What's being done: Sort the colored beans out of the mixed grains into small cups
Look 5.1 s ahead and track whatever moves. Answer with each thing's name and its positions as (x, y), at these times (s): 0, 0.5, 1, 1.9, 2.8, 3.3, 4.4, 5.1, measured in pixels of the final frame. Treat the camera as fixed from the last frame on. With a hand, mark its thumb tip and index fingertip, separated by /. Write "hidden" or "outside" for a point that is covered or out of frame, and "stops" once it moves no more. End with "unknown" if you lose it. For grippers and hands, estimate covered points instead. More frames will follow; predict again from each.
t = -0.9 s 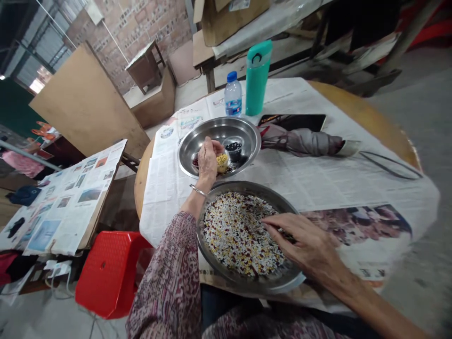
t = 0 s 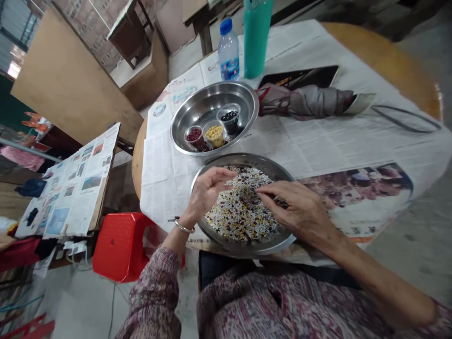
left hand: (232, 184)/(234, 175) (202, 206)/(213, 199) (213, 203)/(217, 206) (235, 214)/(235, 217) (226, 211)/(227, 204) (221, 210)/(223, 210) (223, 213)/(225, 216) (221, 210)/(228, 208)
right hand: (261, 194)/(255, 194) (261, 196)/(255, 196) (261, 196)/(256, 195) (259, 196)/(254, 196) (250, 201)/(244, 200) (246, 200)/(245, 204) (234, 193)/(237, 198) (233, 205)/(231, 205)

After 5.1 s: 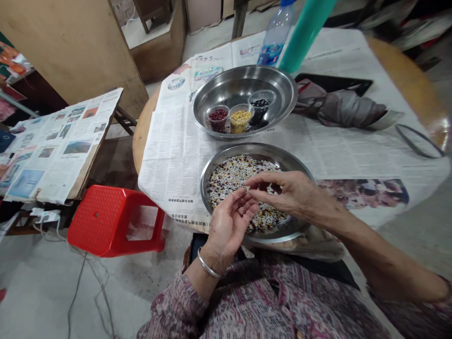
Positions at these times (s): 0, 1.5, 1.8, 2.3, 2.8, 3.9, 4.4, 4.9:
left hand: (234, 193)/(245, 192) (233, 192)/(241, 200) (233, 191)/(247, 189) (232, 192)/(247, 187) (250, 200)/(249, 195) stops
right hand: (252, 189)/(247, 189) (240, 172)/(241, 174) (245, 177)/(246, 179) (244, 192)/(243, 193) (238, 166)/(232, 169) (237, 164)/(237, 168) (233, 167)/(235, 171) (231, 168)/(231, 170)

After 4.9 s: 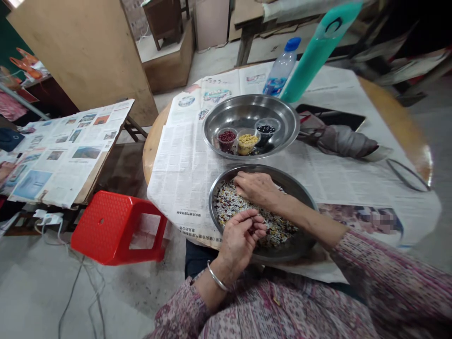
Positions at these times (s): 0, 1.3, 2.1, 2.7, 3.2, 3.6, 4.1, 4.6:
small handful of red beans: (251, 230) (249, 227) (248, 224) (237, 191) hidden hidden hidden hidden
left hand: (259, 218)/(257, 214) (256, 215)/(254, 212) (246, 210)/(250, 209) (229, 178)/(237, 177) (225, 109)/(237, 116) (210, 109)/(235, 108) (248, 151)/(254, 150) (259, 240)/(265, 221)
right hand: (238, 185)/(237, 186) (236, 185)/(234, 189) (268, 168)/(258, 165) (281, 209)/(275, 204) stops

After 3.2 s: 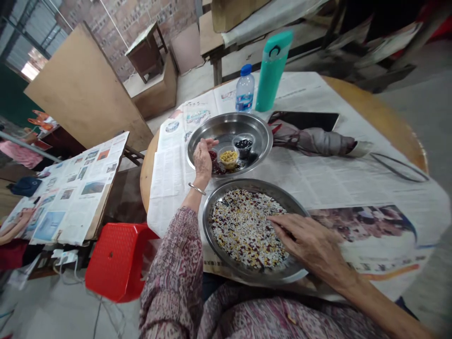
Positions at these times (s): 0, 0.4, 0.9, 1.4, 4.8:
left hand: (201, 138)/(213, 141) (187, 140)/(209, 135) (225, 175)/(231, 173) (261, 261)/(263, 239) (222, 233)/(230, 231)
right hand: (276, 225)/(268, 220) (276, 224)/(268, 219) (277, 223)/(267, 220) (275, 223)/(267, 221) (312, 271)/(319, 267)

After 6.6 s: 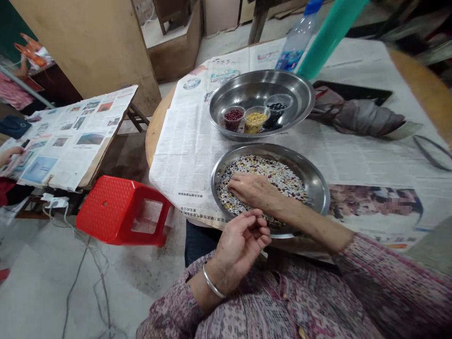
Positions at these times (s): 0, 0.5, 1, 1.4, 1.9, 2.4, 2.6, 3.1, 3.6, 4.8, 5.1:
left hand: (260, 217)/(260, 213) (256, 217)/(259, 213) (255, 212)/(263, 209) (252, 213)/(261, 209) (236, 206)/(259, 207) (256, 215)/(258, 208) (260, 217)/(258, 210) (258, 216)/(258, 208) stops
right hand: (233, 186)/(232, 191) (238, 182)/(237, 185) (243, 184)/(242, 187) (233, 184)/(235, 189) (246, 188)/(246, 192) (232, 180)/(231, 184) (231, 180)/(231, 185) (234, 180)/(233, 182) (237, 185)/(235, 189) (233, 176)/(234, 179) (230, 176)/(232, 182)

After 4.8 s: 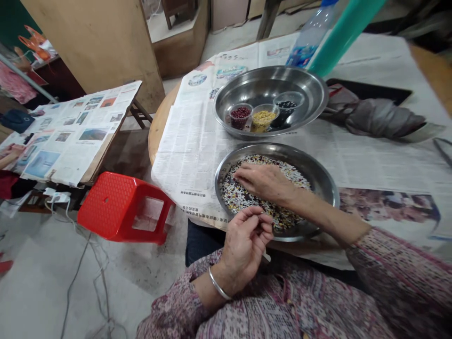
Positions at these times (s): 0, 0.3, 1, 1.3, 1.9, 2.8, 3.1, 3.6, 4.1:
left hand: (263, 215)/(260, 212) (262, 215)/(260, 212) (261, 213)/(260, 210) (268, 217)/(262, 210) (259, 211)/(261, 207) (255, 207)/(259, 217) (252, 206)/(259, 214) (255, 209)/(258, 216) (256, 210)/(258, 217)
right hand: (238, 176)/(238, 179) (235, 176)/(237, 181) (259, 177)/(257, 181) (249, 178)/(247, 183) (250, 179)/(249, 182) (241, 191)/(241, 197) (246, 188)/(246, 192) (242, 191)/(241, 196) (238, 190)/(240, 196)

